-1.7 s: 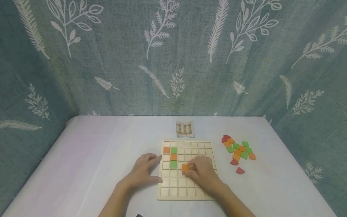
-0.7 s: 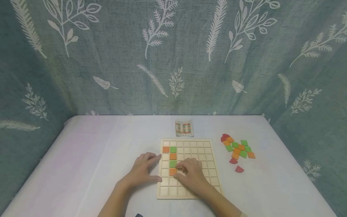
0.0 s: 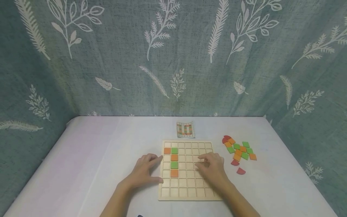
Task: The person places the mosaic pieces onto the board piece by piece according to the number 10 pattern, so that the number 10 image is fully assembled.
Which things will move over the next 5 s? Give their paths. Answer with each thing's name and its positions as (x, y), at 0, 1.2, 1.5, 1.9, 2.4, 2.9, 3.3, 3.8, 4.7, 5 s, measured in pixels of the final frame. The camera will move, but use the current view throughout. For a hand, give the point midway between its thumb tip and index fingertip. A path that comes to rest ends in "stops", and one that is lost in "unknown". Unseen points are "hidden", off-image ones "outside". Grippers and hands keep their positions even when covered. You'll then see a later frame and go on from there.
green square tile: (231, 150) (231, 150) (231, 151) (225, 152) (211, 154) (191, 167) (180, 180) (174, 182) stops
right hand: (192, 160) (227, 149) (226, 150) (220, 150) (205, 154) (186, 167) (175, 179) (169, 182) (191, 167) (204, 163)

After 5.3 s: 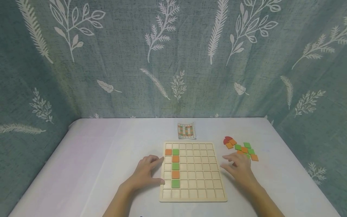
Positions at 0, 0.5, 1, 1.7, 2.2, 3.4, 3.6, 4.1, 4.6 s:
orange square tile: (239, 158) (239, 158) (239, 158) (234, 164) (218, 169) (172, 183) (169, 183) stops
right hand: (217, 161) (232, 157) (234, 158) (228, 164) (213, 170) (167, 183) (164, 183) (163, 182) (181, 169)

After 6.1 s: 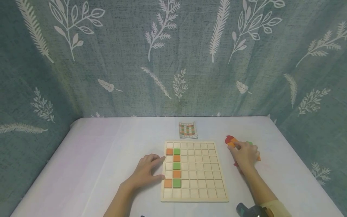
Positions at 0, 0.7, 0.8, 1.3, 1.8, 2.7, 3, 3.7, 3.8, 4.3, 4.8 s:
orange square tile: (231, 145) (229, 147) (227, 148) (212, 159) (195, 173) (185, 183) stops
right hand: (228, 144) (226, 147) (223, 148) (207, 160) (192, 172) (181, 182) (185, 180) (214, 173) (219, 172) (236, 171) (232, 175)

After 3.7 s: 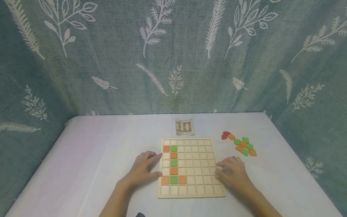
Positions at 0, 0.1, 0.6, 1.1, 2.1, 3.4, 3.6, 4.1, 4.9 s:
red quarter-circle tile: (240, 167) (240, 167) (240, 167) (235, 171) (230, 171) (194, 180) stops
right hand: (211, 169) (216, 168) (232, 167) (228, 171) (225, 171) (189, 181) (186, 179) (189, 174) (224, 157)

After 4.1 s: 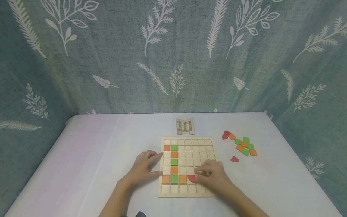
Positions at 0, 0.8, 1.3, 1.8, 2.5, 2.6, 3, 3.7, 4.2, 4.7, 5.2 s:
red quarter-circle tile: (235, 159) (235, 159) (234, 159) (225, 164) (216, 173) (214, 174) (208, 179) stops
right hand: (189, 173) (224, 156) (226, 159) (219, 163) (208, 173) (206, 174) (201, 178) (212, 163) (226, 150) (235, 148) (234, 149)

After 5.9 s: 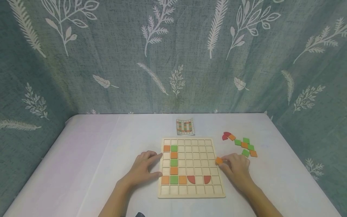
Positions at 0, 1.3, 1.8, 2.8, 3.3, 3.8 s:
orange square tile: (219, 161) (199, 179) stops
green square tile: (246, 153) (246, 153) (246, 153) (246, 153) (239, 154) (227, 153)
right hand: (215, 161) (197, 178) (210, 164) (241, 151) (234, 152) (222, 154)

